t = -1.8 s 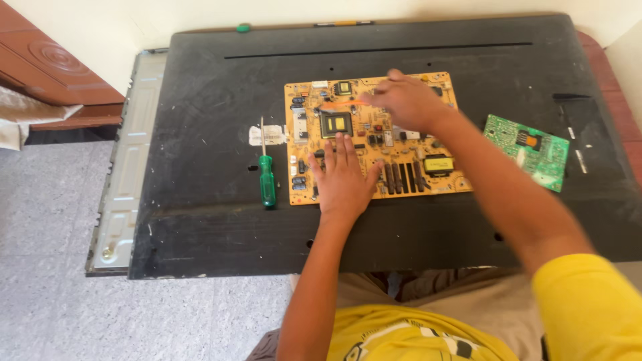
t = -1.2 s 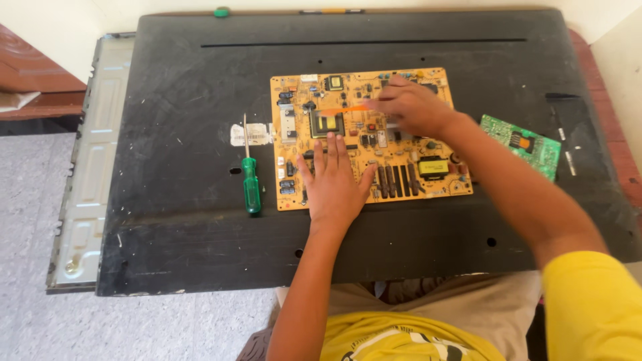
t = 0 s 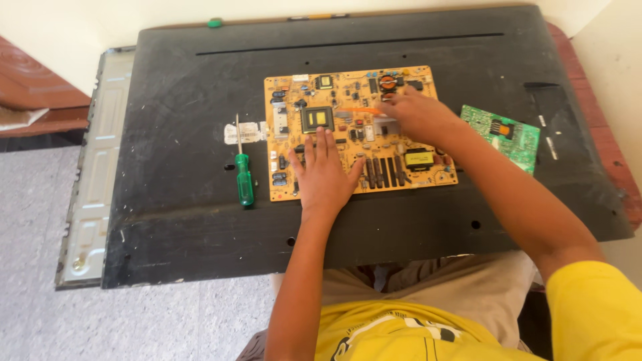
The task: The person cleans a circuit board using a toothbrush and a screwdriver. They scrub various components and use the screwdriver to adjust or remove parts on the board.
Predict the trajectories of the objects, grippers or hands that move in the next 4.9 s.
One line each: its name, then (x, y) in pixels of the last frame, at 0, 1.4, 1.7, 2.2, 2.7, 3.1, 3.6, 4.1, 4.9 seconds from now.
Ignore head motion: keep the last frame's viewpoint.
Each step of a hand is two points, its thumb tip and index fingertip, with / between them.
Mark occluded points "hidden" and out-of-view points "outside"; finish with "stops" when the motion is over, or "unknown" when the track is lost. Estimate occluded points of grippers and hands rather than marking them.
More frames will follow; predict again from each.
orange toothbrush: (373, 111) (422, 119) (426, 116) (433, 114) (432, 110) (417, 110) (439, 110) (413, 105) (374, 109)
right hand: (403, 125)/(377, 105) (431, 137)/(429, 127) (432, 128)/(432, 119) (457, 129)/(439, 110) (468, 118)/(445, 107) (446, 118)/(424, 106) (472, 121)/(449, 106) (440, 110)/(430, 105) (385, 133)/(386, 129)

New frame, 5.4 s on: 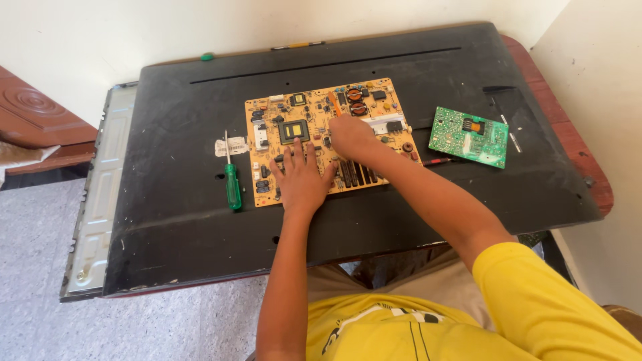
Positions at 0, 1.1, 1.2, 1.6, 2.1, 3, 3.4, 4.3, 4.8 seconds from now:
orange toothbrush: (338, 112) (343, 121) (340, 125) (354, 150) (359, 167) (373, 207) (384, 213) (405, 153) (364, 144)
left hand: (333, 163)/(309, 144) (336, 165)/(309, 145) (336, 164)/(309, 142) (343, 165)/(315, 144) (344, 162)/(317, 143) (344, 162)/(317, 143) (345, 162)/(318, 144) (355, 176)/(320, 144) (350, 177)/(331, 157)
right hand: (339, 138)/(340, 134) (340, 149)/(343, 142) (342, 162)/(347, 152) (359, 175)/(358, 173) (365, 196)/(369, 192) (390, 246)/(386, 213) (408, 245)/(400, 214) (429, 170)/(414, 144) (378, 155)/(364, 138)

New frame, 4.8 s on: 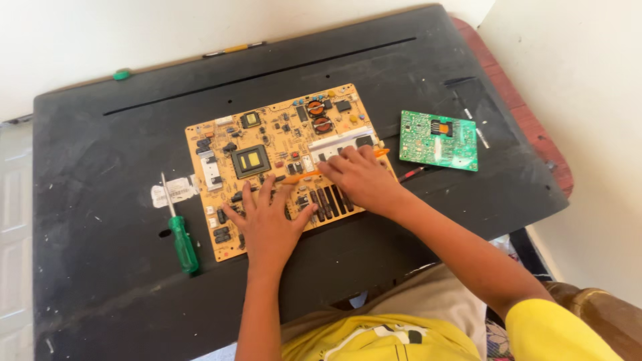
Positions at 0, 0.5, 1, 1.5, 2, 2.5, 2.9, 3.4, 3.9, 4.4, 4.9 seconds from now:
orange toothbrush: (323, 170) (349, 174) (344, 188) (323, 188) (306, 218) (310, 220) (307, 226) (286, 202) (286, 190) (289, 205) (291, 193)
left hand: (313, 210)/(288, 188) (311, 206)/(289, 195) (310, 206)/(285, 183) (310, 205)/(287, 178) (288, 201)/(279, 183) (295, 200)/(273, 174) (292, 204)/(269, 175) (287, 206)/(260, 178) (287, 205)/(260, 184) (286, 209)/(259, 179) (292, 211)/(264, 182)
right hand: (340, 180)/(322, 163) (371, 190)/(350, 168) (372, 208)/(347, 178) (350, 210)/(327, 180) (321, 247)/(313, 215) (327, 250)/(318, 228) (325, 252)/(316, 233) (305, 229)/(298, 209) (306, 221)/(294, 195) (302, 229)/(299, 215) (307, 221)/(304, 209)

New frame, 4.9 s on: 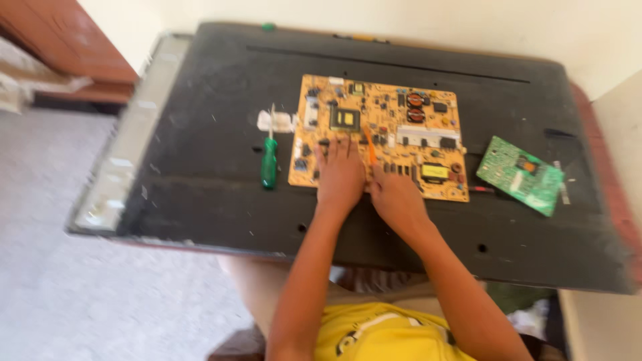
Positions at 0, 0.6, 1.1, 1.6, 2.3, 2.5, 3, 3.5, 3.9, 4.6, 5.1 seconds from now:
orange toothbrush: (372, 156) (362, 171) (372, 160) (373, 153) (378, 148) (378, 146) (379, 149) (380, 145) (378, 154) (372, 143) (373, 147)
left hand: (365, 174)/(351, 141) (350, 164)/(344, 144) (352, 162)/(353, 151) (354, 157)/(355, 152) (356, 150)/(353, 147) (356, 148)/(354, 146) (346, 156)/(350, 154) (349, 155)/(351, 154) (368, 154)/(351, 125) stops
right hand: (377, 184)/(377, 175) (363, 192)/(360, 176) (367, 184)/(368, 174) (374, 174)/(371, 164) (384, 166)/(382, 149) (384, 168)/(381, 152) (383, 170)/(384, 150) (383, 167)/(383, 150) (382, 170)/(380, 157) (371, 155)/(372, 142) (373, 165)/(375, 151)

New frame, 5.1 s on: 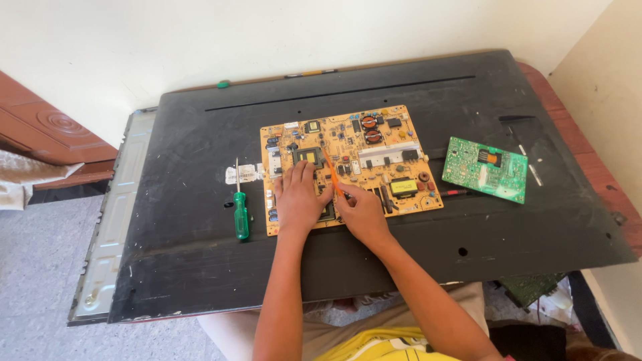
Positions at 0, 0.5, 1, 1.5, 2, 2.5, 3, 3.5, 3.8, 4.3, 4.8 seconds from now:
orange toothbrush: (335, 182) (333, 178) (348, 178) (346, 177) (346, 174) (341, 173) (337, 171) (337, 175) (339, 179) (336, 183) (340, 189)
right hand: (339, 199)/(338, 185) (336, 203)/(335, 184) (354, 202)/(352, 181) (354, 198)/(356, 183) (349, 201)/(356, 179) (350, 208)/(352, 177) (349, 204)/(348, 177) (347, 207)/(349, 182) (345, 209)/(352, 185) (343, 204)/(347, 192) (346, 203)/(344, 200)

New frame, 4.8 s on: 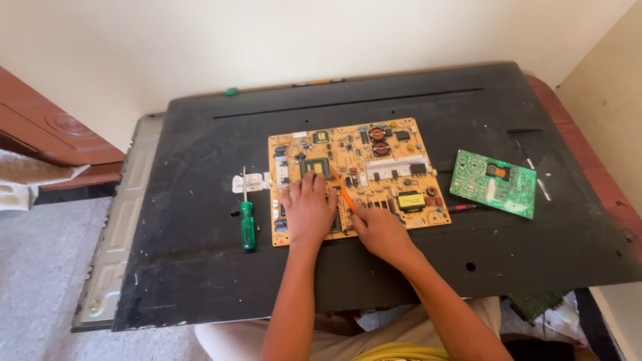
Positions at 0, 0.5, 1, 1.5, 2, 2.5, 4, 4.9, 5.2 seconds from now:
orange toothbrush: (349, 202) (351, 200) (350, 193) (347, 196) (339, 198) (341, 191) (338, 195) (342, 194) (340, 189)
right hand: (355, 216)/(352, 213) (362, 221)/(359, 208) (360, 210)/(353, 199) (355, 220)/(357, 203) (350, 234)/(351, 229) (350, 220)/(350, 210) (347, 221)/(350, 206) (347, 219)/(353, 210) (343, 215)/(351, 208)

